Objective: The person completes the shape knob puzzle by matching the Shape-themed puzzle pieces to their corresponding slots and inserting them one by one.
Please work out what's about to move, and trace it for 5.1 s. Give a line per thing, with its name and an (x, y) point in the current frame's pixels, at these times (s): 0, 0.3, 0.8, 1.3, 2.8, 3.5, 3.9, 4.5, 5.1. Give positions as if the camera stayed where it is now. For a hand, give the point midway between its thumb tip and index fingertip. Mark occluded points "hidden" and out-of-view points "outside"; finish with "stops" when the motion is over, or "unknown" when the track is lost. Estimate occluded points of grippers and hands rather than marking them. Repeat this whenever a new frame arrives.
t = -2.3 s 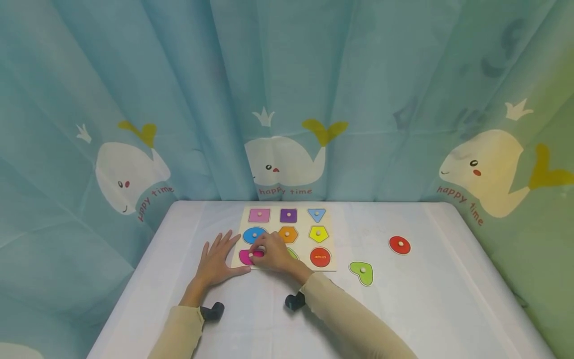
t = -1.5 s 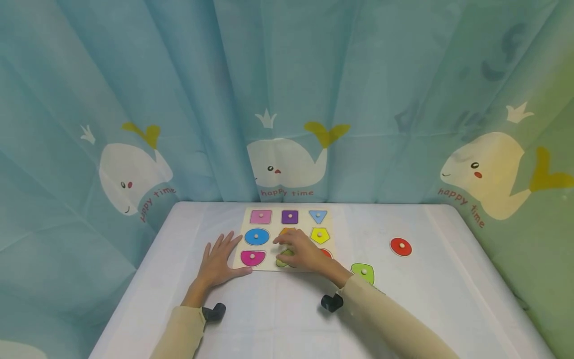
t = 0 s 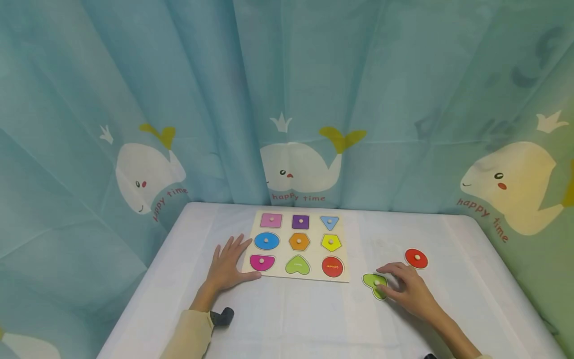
green heart puzzle piece: (375, 284) (375, 285) (375, 284) (375, 284) (332, 253) (303, 258) (297, 261) stops
right hand: (377, 282) (378, 285) (378, 286) (377, 285) (334, 255) (304, 259) (298, 262) (296, 265) (296, 266)

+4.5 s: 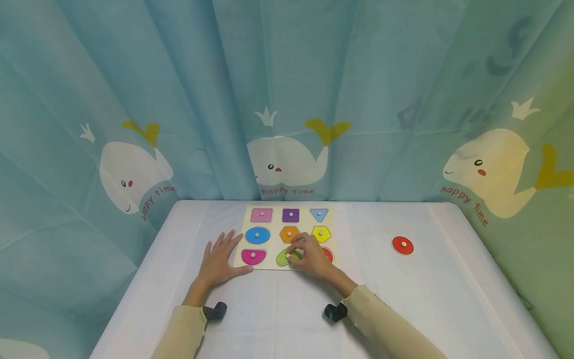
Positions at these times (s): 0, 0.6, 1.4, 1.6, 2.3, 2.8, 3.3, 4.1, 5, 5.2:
right hand: (287, 258) (287, 259) (288, 253) (294, 248) (348, 237) (385, 234) (401, 241) (404, 246) stops

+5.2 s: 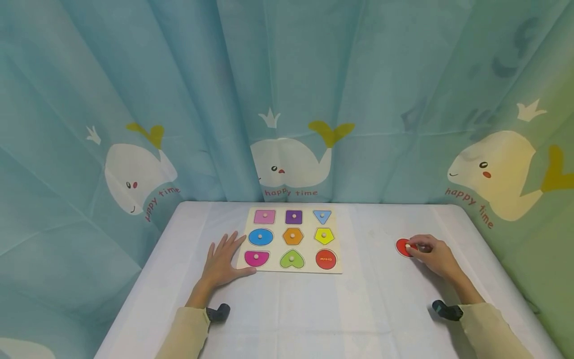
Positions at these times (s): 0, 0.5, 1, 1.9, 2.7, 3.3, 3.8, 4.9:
red circle puzzle piece: (407, 247) (404, 244) (394, 233) (358, 225) (334, 240) (327, 254) (326, 258) (325, 258)
right hand: (409, 249) (408, 245) (396, 232) (359, 226) (335, 241) (327, 254) (326, 259) (325, 259)

